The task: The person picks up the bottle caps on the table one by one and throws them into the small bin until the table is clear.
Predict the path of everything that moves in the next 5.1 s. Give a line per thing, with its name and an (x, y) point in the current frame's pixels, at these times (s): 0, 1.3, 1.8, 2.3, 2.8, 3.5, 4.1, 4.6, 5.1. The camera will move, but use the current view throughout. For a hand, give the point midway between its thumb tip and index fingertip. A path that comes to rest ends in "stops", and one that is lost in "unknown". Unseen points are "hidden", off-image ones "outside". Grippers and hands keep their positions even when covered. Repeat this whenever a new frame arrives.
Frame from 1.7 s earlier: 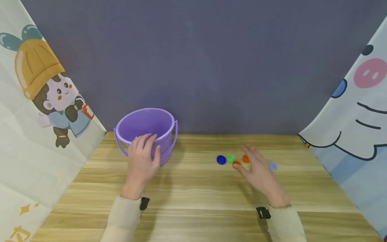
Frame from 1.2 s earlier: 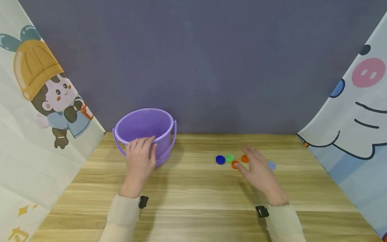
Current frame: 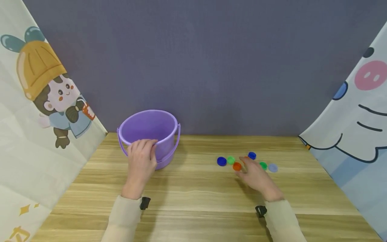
purple plastic bucket: (149, 136) (163, 130) (168, 131) (169, 132) (168, 139) (166, 147) (168, 147) (171, 149) (177, 146)
orange bottle cap: (237, 167) (241, 151) (241, 151) (240, 155) (238, 166) (233, 176) (232, 173) (232, 171) (235, 161)
left hand: (156, 145) (172, 138) (177, 138) (178, 141) (175, 150) (171, 159) (173, 161) (174, 163) (179, 161)
right hand: (241, 165) (239, 156) (240, 158) (241, 160) (240, 169) (236, 177) (235, 174) (236, 171) (237, 162)

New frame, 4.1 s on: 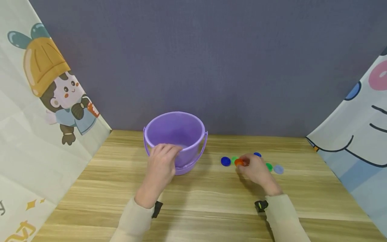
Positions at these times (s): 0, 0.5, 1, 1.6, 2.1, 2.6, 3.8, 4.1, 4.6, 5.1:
purple plastic bucket: (175, 140) (179, 141) (185, 138) (189, 139) (193, 141) (191, 147) (196, 149) (197, 149) (199, 150) (200, 151)
orange bottle cap: (239, 162) (240, 160) (241, 151) (242, 149) (242, 147) (241, 151) (243, 148) (243, 147) stops
left hand: (181, 152) (182, 154) (187, 152) (191, 154) (193, 156) (188, 162) (191, 165) (192, 165) stops
right hand: (241, 164) (242, 161) (243, 152) (244, 150) (245, 148) (243, 153) (245, 150) (246, 149) stops

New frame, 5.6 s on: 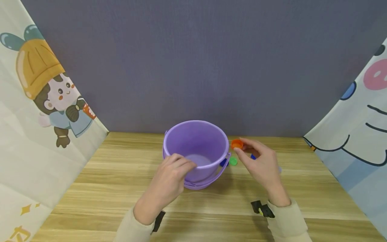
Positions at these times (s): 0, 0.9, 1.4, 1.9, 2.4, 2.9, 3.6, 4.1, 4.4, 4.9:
orange bottle cap: (237, 145) (231, 144) (227, 145) (225, 144) (221, 144) (221, 144) hidden hidden hidden hidden
right hand: (240, 147) (233, 146) (229, 147) (228, 146) (223, 146) (224, 145) (228, 144) (231, 144) (233, 143) (236, 144)

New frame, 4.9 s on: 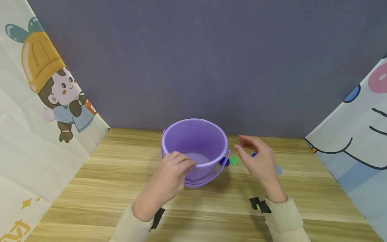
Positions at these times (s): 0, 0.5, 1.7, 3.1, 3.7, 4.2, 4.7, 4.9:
purple plastic bucket: (195, 151) (195, 150) (192, 149) (192, 146) (194, 147) (198, 141) stops
light green bottle cap: (234, 161) (234, 161) (234, 161) (234, 161) (235, 156) (239, 149) stops
left hand: (196, 168) (196, 167) (194, 166) (195, 163) (196, 163) (202, 158) stops
right hand: (240, 144) (242, 144) (239, 148) (236, 153) (237, 158) (237, 156) stops

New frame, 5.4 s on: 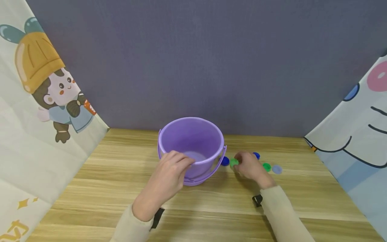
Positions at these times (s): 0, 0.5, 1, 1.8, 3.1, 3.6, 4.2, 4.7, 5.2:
purple plastic bucket: (192, 148) (189, 152) (189, 151) (189, 151) (195, 146) (204, 134) (204, 134) (200, 134) (200, 134)
light green bottle cap: (233, 162) (233, 165) (234, 162) (236, 157) (238, 146) (242, 130) (241, 129) (236, 128) (234, 129)
right hand: (237, 164) (236, 167) (237, 164) (240, 158) (241, 148) (243, 133) (243, 131) (239, 131) (236, 133)

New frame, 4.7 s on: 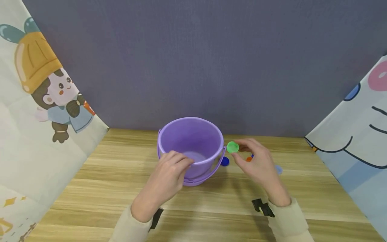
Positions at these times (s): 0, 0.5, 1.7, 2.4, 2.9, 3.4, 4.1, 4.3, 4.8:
light green bottle cap: (232, 147) (229, 149) (216, 143) (212, 138) hidden hidden hidden hidden hidden
right hand: (236, 150) (232, 152) (219, 146) (215, 140) (217, 138) (222, 137) (227, 142) (228, 143) (231, 146)

